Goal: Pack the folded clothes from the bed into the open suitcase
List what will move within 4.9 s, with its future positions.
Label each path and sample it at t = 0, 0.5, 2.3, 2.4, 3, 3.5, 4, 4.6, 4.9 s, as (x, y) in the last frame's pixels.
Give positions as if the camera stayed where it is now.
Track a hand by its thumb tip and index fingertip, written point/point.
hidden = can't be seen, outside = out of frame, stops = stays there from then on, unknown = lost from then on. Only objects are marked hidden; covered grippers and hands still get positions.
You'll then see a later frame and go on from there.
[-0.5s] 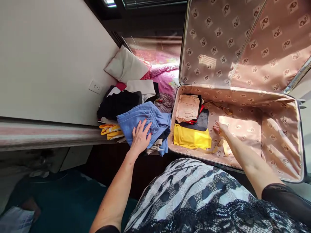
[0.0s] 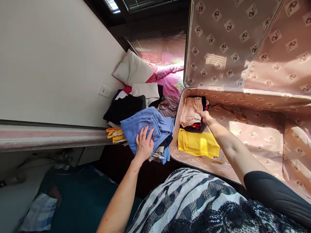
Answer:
peach shorts: (191, 111) (210, 120) (130, 131) (130, 131) (130, 131) (130, 131) (130, 131) (134, 128) (126, 132)
yellow folded garment: (198, 143) (198, 143) (197, 147) (204, 147) (142, 223) (34, 163) (103, 126) (81, 154) (81, 154)
periwinkle blue shorts: (145, 127) (145, 131) (160, 133) stops
left hand: (150, 141)/(153, 129) (152, 141)/(155, 131) (145, 172)/(146, 164) (152, 176)/(152, 166) (144, 219)/(152, 189) (36, 156)/(47, 149) (112, 123)/(106, 121) (132, 133)/(126, 134) (118, 129)/(117, 127)
right hand: (193, 110)/(196, 111) (220, 116)/(225, 108) (199, 145)/(201, 139) (201, 147)/(202, 140) (135, 226)/(147, 179) (149, 153)/(160, 140) (162, 154)/(172, 145) (176, 157)/(181, 148) (190, 158)/(193, 149)

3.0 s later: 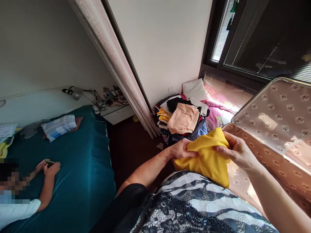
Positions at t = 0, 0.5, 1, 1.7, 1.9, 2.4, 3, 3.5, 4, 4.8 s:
peach shorts: (184, 118) (184, 118) (184, 118) (185, 120) (184, 117) (178, 114) (173, 110) (171, 94) (171, 104) (171, 104)
yellow folded garment: (207, 156) (150, 97) (170, 106) (161, 107) stops
small black garment with red layer: hidden hidden hidden hidden hidden (183, 114) (183, 114) (183, 114) (183, 114) (181, 108)
left hand: (201, 159)/(196, 155) (147, 95)/(147, 95) (168, 108)/(165, 105) (180, 122)/(177, 119) (183, 112)/(180, 111) unknown
right hand: (214, 149)/(212, 141) (214, 132)/(216, 133) (210, 142)/(212, 145) (217, 152)/(216, 153) (224, 161)/(224, 160) (221, 160)/(221, 159) (214, 151)/(215, 152) (207, 147)/(209, 149) (211, 150)/(212, 152) unknown

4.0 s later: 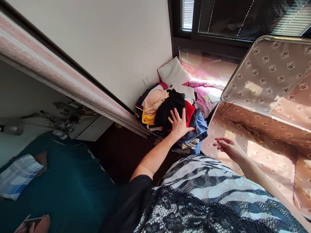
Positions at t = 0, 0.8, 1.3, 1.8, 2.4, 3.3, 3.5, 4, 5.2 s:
small black garment with red layer: (170, 109) (170, 108) (166, 124) (161, 142) (90, 91) (150, 96) (148, 96) hidden hidden
small white garment: hidden hidden (172, 101) (160, 120) (115, 86) (166, 97) stops
red folded shorts: (190, 113) (190, 113) (190, 113) (190, 113) (190, 113) (175, 105) (171, 103) (153, 87) (154, 99)
dark navy shorts: (193, 126) (193, 126) (193, 126) (193, 126) (193, 126) (193, 126) (193, 126) (193, 126) (182, 118)
left hand: (192, 128)/(183, 108) (186, 122)/(178, 109) unknown

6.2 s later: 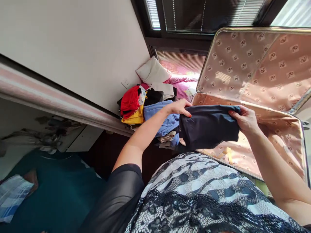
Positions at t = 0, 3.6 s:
dark navy shorts: (210, 126) (196, 138)
periwinkle blue shorts: (159, 116) (202, 115)
left hand: (192, 117)/(194, 114) (202, 115)/(203, 109)
right hand: (227, 111)/(231, 112) (207, 124)/(208, 121)

